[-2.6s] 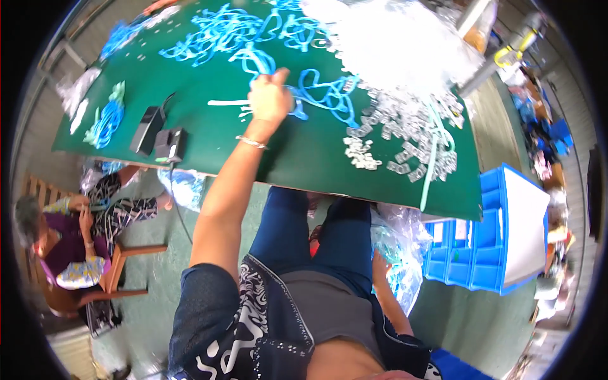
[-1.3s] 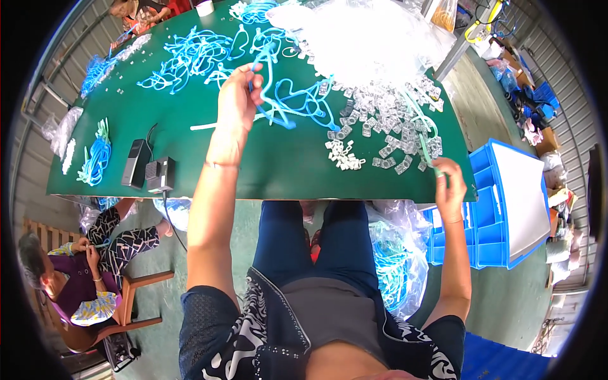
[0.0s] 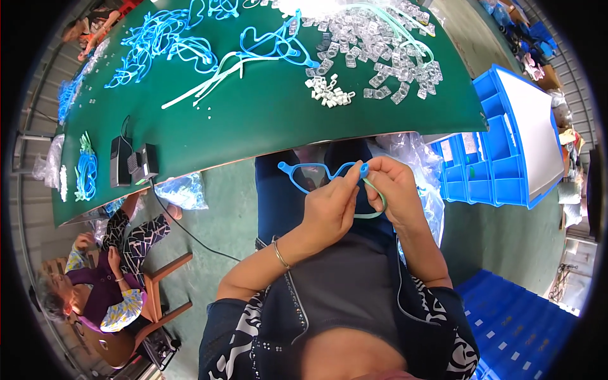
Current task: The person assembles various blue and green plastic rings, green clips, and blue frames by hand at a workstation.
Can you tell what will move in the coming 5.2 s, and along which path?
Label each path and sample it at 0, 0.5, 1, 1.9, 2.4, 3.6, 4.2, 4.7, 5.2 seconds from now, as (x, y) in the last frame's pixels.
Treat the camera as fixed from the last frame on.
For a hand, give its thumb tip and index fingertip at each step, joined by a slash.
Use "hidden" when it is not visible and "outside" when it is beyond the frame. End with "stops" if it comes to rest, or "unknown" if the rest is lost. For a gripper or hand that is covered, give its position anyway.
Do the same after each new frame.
blue goggle frame: (325, 177) (339, 191) (354, 202) (357, 216) (331, 180) (340, 168) (331, 169) (342, 164) (345, 174)
mint green strap: (380, 204) (352, 221) (353, 205) (378, 173) (377, 167) (355, 148) (366, 151) (368, 135) (359, 142)
small white clip: hidden hidden hidden hidden hidden (340, 136) (355, 143) hidden hidden
left hand: (355, 190)/(361, 160) (347, 203)/(354, 194) (345, 199)/(353, 196) (356, 208)/(359, 207) (330, 115)/(328, 108) (338, 141)/(335, 131) (347, 136)/(343, 146) (323, 69)/(314, 68) (331, 119)/(346, 130)
right hand: (368, 171)/(363, 174) (370, 185)/(363, 188) (374, 158)/(371, 159) (378, 142)/(380, 139) (377, 145)/(371, 146) (349, 144)/(351, 146) (353, 148)/(357, 139) (368, 137)/(370, 131) (367, 146)/(362, 137)

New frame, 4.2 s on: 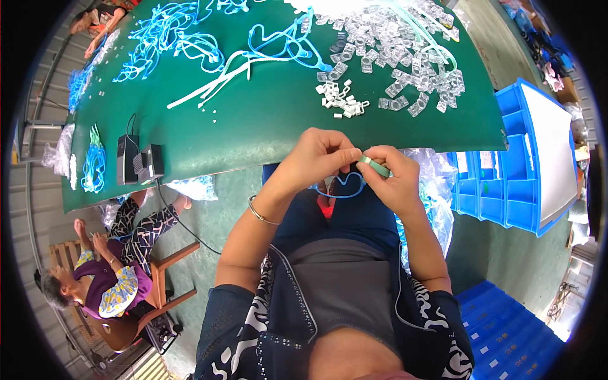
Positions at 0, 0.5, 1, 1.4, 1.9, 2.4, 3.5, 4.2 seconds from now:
blue goggle frame: (338, 185) (350, 179) (351, 195) (347, 212) (343, 207) (344, 208) hidden (333, 221)
mint green strap: (377, 168) (381, 149) (370, 159) (360, 178) (352, 188) (349, 187) (345, 199) (334, 198)
small white clip: (366, 160) hidden hidden hidden (345, 185) hidden (338, 200) (332, 197)
clear plastic buckle: hidden hidden (354, 147) (351, 169) (339, 184) hidden hidden (314, 200)
left hand: (357, 152)/(352, 161) (337, 72)/(328, 71) (340, 136)/(356, 148) (338, 161)/(355, 171) (337, 183)/(337, 184) (337, 183)/(338, 187) (334, 201)/(337, 207) (336, 206)/(332, 191)
right hand: (363, 164)/(369, 155) (380, 153)/(383, 146) (378, 166)/(373, 154) (362, 178)/(358, 171) (356, 194)/(357, 193) (347, 198)/(347, 184) (340, 200)/(342, 190) (352, 192)/(351, 195)

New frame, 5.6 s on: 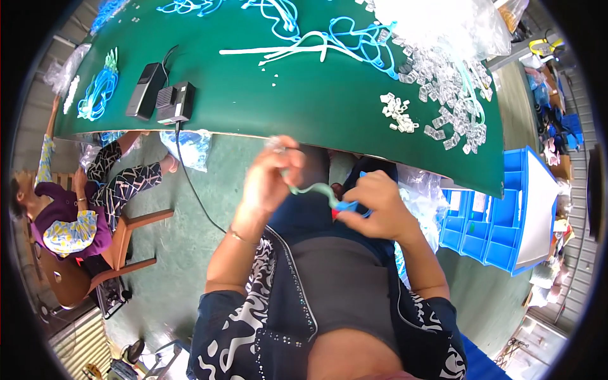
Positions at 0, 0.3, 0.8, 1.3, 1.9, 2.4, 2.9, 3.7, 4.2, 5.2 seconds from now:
blue goggle frame: (351, 204) (331, 174) (326, 203) (303, 178) (305, 178) (305, 172) (320, 196) (363, 251) (379, 222) (387, 190)
mint green strap: (312, 188) (311, 199) (309, 213) (296, 200) (278, 182) (277, 183) (301, 185) (348, 207) (356, 201) (374, 187)
clear plastic buckle: (277, 147) (302, 158) (305, 177) (273, 162) (309, 199) (329, 207) (314, 214) (348, 235) (373, 199) (378, 145)
mint green strap: (309, 49) (309, 49) (313, 48) (328, 141) (351, 216) (353, 210) (337, 214) (413, 206) (414, 186) (408, 171)
left hand: (285, 157)/(293, 154) (311, 163)/(320, 165) (319, 185)/(331, 180) (288, 160)/(298, 153) (325, 191)/(328, 177) (333, 195)/(338, 179) (330, 215)/(334, 208) (362, 241)/(360, 243) (384, 209)/(381, 213) (397, 164)/(396, 155)
right hand: (344, 215)/(352, 202) (282, 223)/(289, 209) (352, 56)/(353, 52) (339, 180)/(336, 172) (343, 180)/(337, 184) (350, 181)/(343, 184) (352, 201)/(344, 203) (445, 167)/(432, 169) (420, 160)/(416, 163) (406, 174)/(406, 174)

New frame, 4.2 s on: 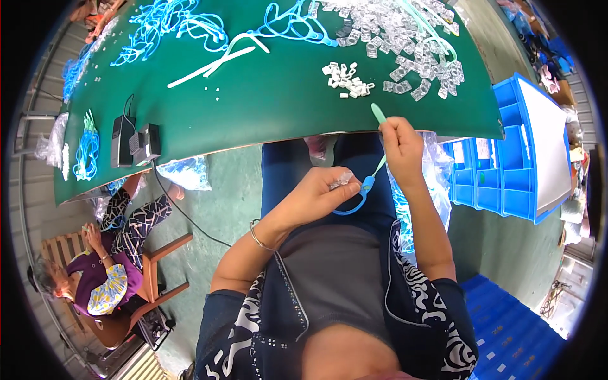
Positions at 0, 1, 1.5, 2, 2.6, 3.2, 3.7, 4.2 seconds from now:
blue goggle frame: (353, 201) (350, 167) (350, 144) (350, 186) (332, 198) (327, 209) (324, 203) (321, 203)
mint green strap: (319, 187) (332, 168) (325, 177) (317, 186) (315, 198) (313, 211) (306, 211) hidden
clear plastic buckle: (341, 180) (324, 123) (322, 145) (326, 149) (312, 164) (311, 172) (304, 175) (303, 176)
mint green strap: (386, 152) (365, 140) (366, 165) (360, 147) (331, 170) (330, 174) (323, 174) (313, 176)
small white clip: hidden (354, 132) (356, 161) hidden hidden hidden hidden hidden
left hand: (355, 187)/(355, 192) (352, 136)/(349, 126) (345, 154)/(342, 159) (313, 153)/(329, 150) (293, 154)/(314, 165) (294, 163)/(311, 171) (290, 166)/(305, 174) (288, 169)/(302, 179)
right hand: (385, 123)/(383, 127) (368, 143)/(368, 143) (354, 163)/(354, 154) (365, 156)/(360, 145) (339, 179)/(332, 169) (332, 179)/(325, 169) (323, 173)/(317, 171) (317, 173)/(313, 176)

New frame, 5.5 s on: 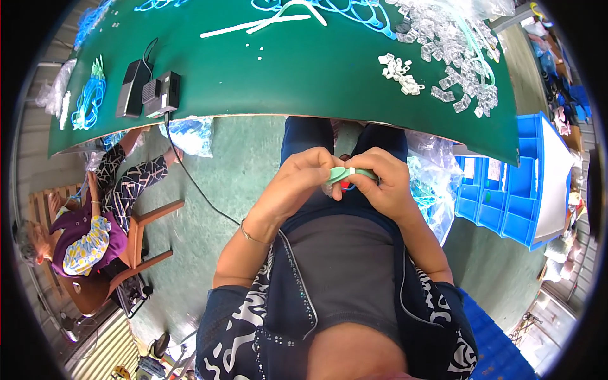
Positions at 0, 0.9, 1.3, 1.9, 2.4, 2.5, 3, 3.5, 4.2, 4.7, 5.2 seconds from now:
blue goggle frame: (350, 187) (354, 158) (356, 150) (342, 151) (331, 194) (328, 188) (285, 157) (243, 221) (258, 211) (271, 210) (247, 218)
mint green strap: hidden hidden hidden hidden hidden hidden (282, 170) (212, 240) (225, 225) (228, 239) (224, 249)
small white clip: hidden hidden hidden hidden hidden hidden hidden (218, 245) (229, 228) (233, 250) (230, 266)
clear plastic buckle: (328, 186) (328, 180) (328, 177) (332, 172) (321, 167) (319, 165) (273, 207) (230, 245) (244, 229) (248, 255) (244, 270)
mint green strap: (348, 174) (349, 167) (346, 171) (349, 166) (344, 160) (342, 158) (279, 180) (263, 239) (275, 226) (284, 246) (275, 266)
small white clip: (351, 171) (349, 166) (350, 170) (347, 166) (343, 161) (341, 158) (295, 200) (250, 243) (262, 230) (268, 254) (262, 272)
blue goggle frame: (372, 16) (372, 16) (372, 16) (372, 16) (372, 16) (372, 16) (372, 16) (370, 35) (412, 68) (378, 133) (382, 158)
tangled pair of blue goggle frames: (344, 6) (344, 6) (344, 6) (344, 6) (344, 6) (344, 6) (344, 6) (337, 21) (330, 32) (325, 40) (325, 40)
bunch of mint green straps: (479, 53) (479, 53) (479, 53) (479, 53) (479, 53) (479, 53) (479, 53) (479, 53) (479, 53) (473, 42) (467, 33)
left hand: (331, 169)/(332, 175) (343, 169)/(339, 163) (350, 177)/(345, 163) (330, 164)/(335, 170) (319, 162)/(323, 173) (317, 159)/(322, 170) (251, 202)/(285, 202) (366, 121)/(376, 93) (349, 56)/(345, 48) (361, 111)/(374, 108) (370, 145)/(382, 142)
right hand: (350, 177)/(351, 165) (359, 164)/(360, 159) (359, 168)/(361, 168) (364, 163)/(364, 163) (340, 171)/(340, 156) (336, 166)/(336, 152) (377, 34)/(384, 20) (385, 59)/(381, 53) (426, 110)/(426, 100) (469, 48)/(479, 45) (466, 43)/(478, 33)

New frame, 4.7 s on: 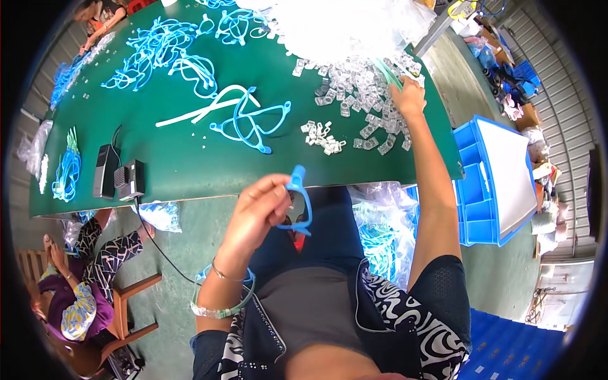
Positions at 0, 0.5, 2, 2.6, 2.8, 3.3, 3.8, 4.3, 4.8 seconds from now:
blue goggle frame: (225, 277) (209, 286) (216, 282) (221, 284) stops
mint green strap: (196, 302) (194, 310) (195, 308) (198, 311) (197, 308) (197, 310) (198, 315) (205, 316) (204, 309)
small white clip: (201, 311) (201, 323) (205, 325) (208, 323) (207, 322) (208, 325) (205, 329) (210, 329) (210, 322)
clear plastic buckle: (214, 313) (213, 325) (218, 328) (219, 327) (219, 327) (219, 329) (216, 331) (221, 333) (220, 325)
mint green strap: (240, 304) (237, 321) (238, 325) (239, 328) (239, 328) (239, 329) (236, 330) (241, 332) (242, 326)
small white clip: (229, 312) (228, 326) (232, 328) (233, 329) (233, 329) (232, 331) (229, 332) (235, 334) (235, 327)
blue goggle frame: (296, 202) (304, 222) (305, 215) (285, 213) (281, 221) (279, 223) (316, 247) (323, 248) (325, 249)
mint green strap: hidden hidden (436, 104) (314, 226) (319, 233) (319, 244) (314, 253) (341, 220) (338, 209)
bunch of mint green straps: (392, 78) (388, 69) (353, 128) stops
left hand: (281, 187)/(293, 180) (294, 212)/(305, 207) (295, 211)/(303, 204) (297, 224)/(300, 206) (304, 226)/(305, 209) (306, 230)/(309, 214) (308, 250)/(314, 245) (322, 250)/(325, 246) (323, 239)/(325, 241)
right hand: (390, 85)/(399, 78) (389, 80)/(400, 64) (446, 87)/(446, 78) (313, 220)/(308, 219) (315, 218)/(310, 219) (323, 219)/(315, 220) (332, 225)/(328, 222) (348, 210)/(335, 213) (336, 194)/(336, 194)

